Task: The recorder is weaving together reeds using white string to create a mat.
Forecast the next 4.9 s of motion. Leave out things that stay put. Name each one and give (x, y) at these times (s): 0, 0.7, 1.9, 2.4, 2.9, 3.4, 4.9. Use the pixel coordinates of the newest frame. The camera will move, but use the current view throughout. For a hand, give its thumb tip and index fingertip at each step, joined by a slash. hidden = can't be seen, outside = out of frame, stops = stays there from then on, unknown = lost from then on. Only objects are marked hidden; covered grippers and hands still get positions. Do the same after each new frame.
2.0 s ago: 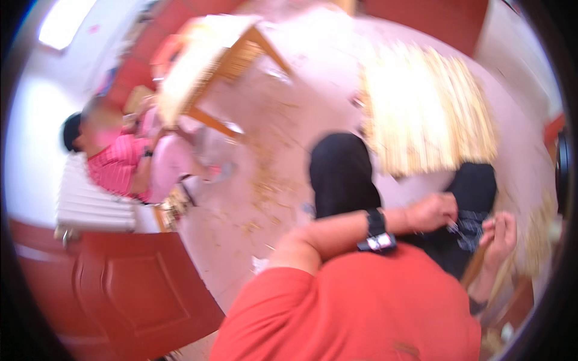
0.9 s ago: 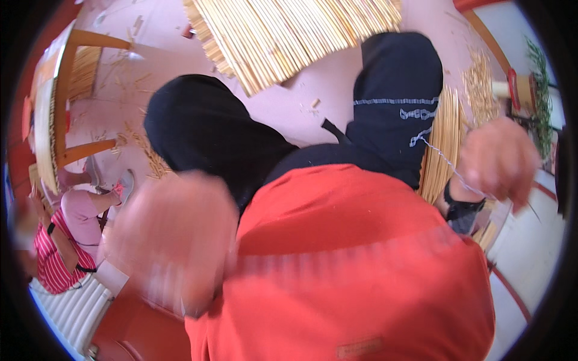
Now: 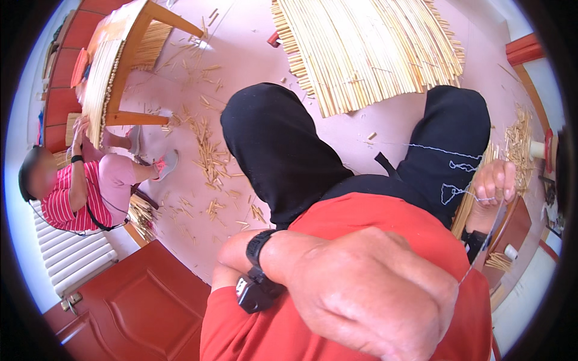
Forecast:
white string: (456, 191) (452, 173) (458, 246) (456, 248) (456, 243) (456, 240) (468, 218)
left hand: (392, 360)/(406, 355) (327, 124)/(332, 125) outside outside outside (387, 360)/outside outside/(388, 357)
right hand: (510, 190)/(507, 194) (499, 179)/(492, 182) (498, 187)/(489, 190) (497, 184)/(488, 188) (495, 180)/(486, 185) (493, 180)/(484, 184) (503, 145)/(497, 135)

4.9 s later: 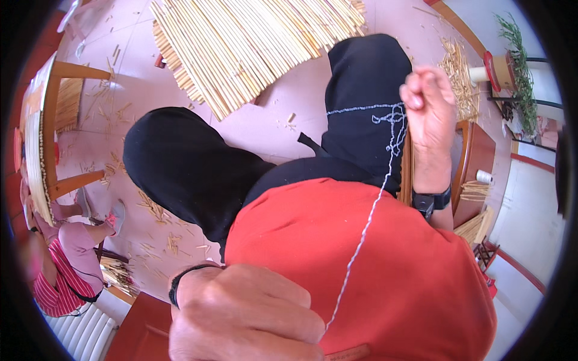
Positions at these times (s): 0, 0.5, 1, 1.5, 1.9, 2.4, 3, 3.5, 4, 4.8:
white string: (384, 185) (398, 107) (390, 112) stops
metal sewing needle: hidden hidden (276, 136) (277, 130) (282, 130) (284, 129) (291, 132) (278, 132) stops
left hand: outside (263, 140)/(263, 140) (260, 132)/(262, 138) (251, 121)/(252, 125) (248, 118)/(250, 124) (248, 120)/(251, 125) (256, 124)/(261, 127) (264, 128)/(265, 133) stops
right hand: (427, 76)/(416, 68) (322, 137)/(319, 135) (286, 145)/(286, 142) (287, 137)/(283, 141) (293, 133)/(287, 141) (296, 130)/(291, 138) (299, 126)/(305, 130) (286, 134)/(285, 136) stops

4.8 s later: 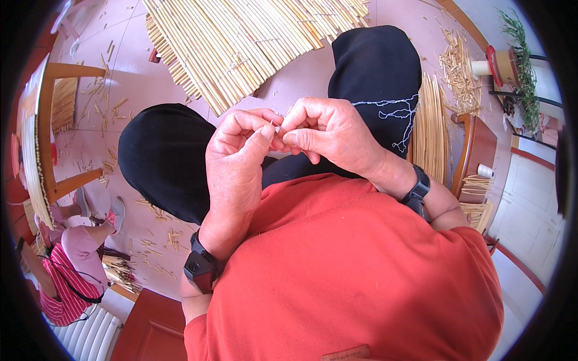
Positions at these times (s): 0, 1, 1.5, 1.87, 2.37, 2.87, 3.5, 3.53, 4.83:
white string: (403, 112) (404, 114) (402, 113) (402, 112) (403, 113) (403, 113) (406, 116) (405, 116) (355, 144)
metal sewing needle: (278, 127) (288, 119) (284, 125) (283, 124) (281, 130) (283, 131) (283, 132) (283, 132) (408, 139)
left hand: (267, 128)/(267, 132) (286, 131)/(288, 134) (267, 126)/(273, 132) (267, 127)/(272, 131) (267, 126)/(273, 132) (269, 126)/(275, 128) (270, 129)/(275, 130) (270, 129)/(275, 130) (68, 227)/(69, 220)
right hand: (285, 134)/(286, 138) (294, 116)/(303, 116) (291, 133)/(289, 136) (289, 133)/(287, 136) (287, 138)/(287, 138) (288, 137)/(285, 137) (290, 139)/(287, 141) (290, 139)/(287, 141) (421, 143)/(421, 145)

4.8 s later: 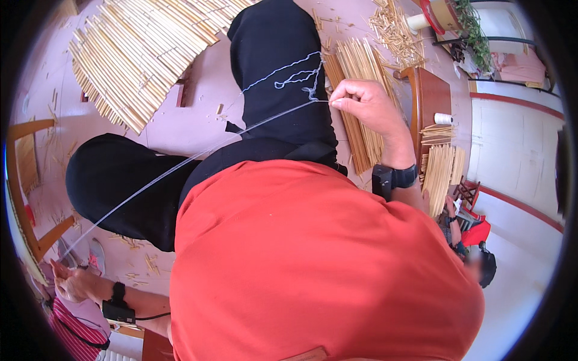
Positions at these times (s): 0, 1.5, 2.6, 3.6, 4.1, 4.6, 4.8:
white string: (262, 123) (277, 151) (248, 167) (206, 204) (212, 180) stops
metal sewing needle: (323, 101) (314, 145) (312, 163) hidden hidden hidden hidden
left hand: (54, 274)/(53, 267) (202, 131)/(201, 131) (216, 116)/(217, 115) (169, 85)/(160, 69) (157, 89)/(153, 83) (171, 106)/(159, 72) (183, 117)/(180, 101)
right hand: (338, 102)/(340, 103) (293, 111)/(293, 109) (229, 102)/(235, 103) outside/(141, 58) (157, 75)/(165, 87) (166, 89)/(169, 101) (180, 104)/(182, 115)

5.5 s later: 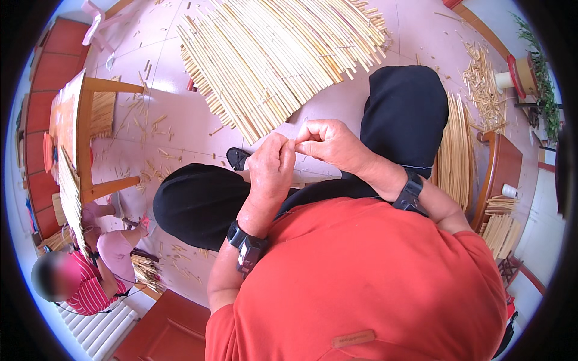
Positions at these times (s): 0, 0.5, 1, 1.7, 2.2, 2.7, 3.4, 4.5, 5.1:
white string: (303, 167) (290, 165) (284, 169) (269, 188) (274, 186) (272, 181) (280, 201) (354, 160) (275, 197)
woven reed mat: (275, 56) (275, 56) (278, 46) (273, 64) (272, 63) (274, 63) (272, 58) (428, 110) (279, 40)
left hand: (290, 142)/(284, 149) (293, 134)/(295, 137) (264, 99)/(257, 101) (202, 124)/(200, 121) (256, 122)/(255, 114) (257, 126)/(253, 119) (262, 124)/(258, 112) (322, 162)/(340, 153) (246, 123)/(246, 99)
right hand: (297, 146)/(296, 149) (304, 134)/(305, 137) (305, 133)/(307, 137) (299, 140)/(301, 142) (297, 143)/(298, 147) (295, 131)/(297, 134) (306, 112)/(308, 111) (403, 134)/(401, 123) (306, 103)/(307, 104)

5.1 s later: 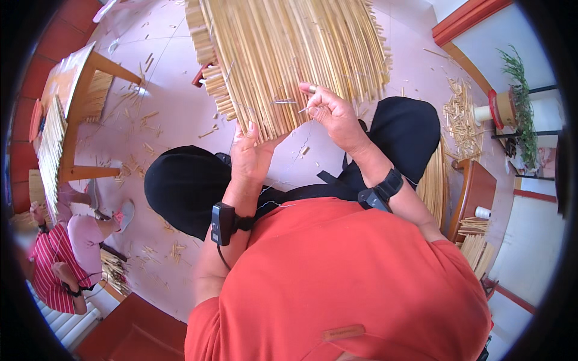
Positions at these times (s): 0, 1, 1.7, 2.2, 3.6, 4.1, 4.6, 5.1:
white string: (269, 191) (270, 196) (278, 191) (274, 171) (289, 187) (278, 193) (273, 194) (270, 196)
woven reed mat: (289, 54) (270, 66) stops
left hand: (253, 119)/(254, 99) (271, 126)/(274, 116) (270, 138)/(264, 138) (267, 130)/(265, 134) (271, 135)/(272, 137) (292, 146)/(285, 121) (268, 147)/(264, 148) (269, 141)/(270, 143)
right hand: (310, 109)/(310, 110) (282, 114)/(280, 120) (320, 143)/(309, 140) (273, 134)/(274, 138) (278, 138)/(274, 141) (297, 136)/(298, 142) (288, 150)/(277, 150) (279, 154)/(272, 138)

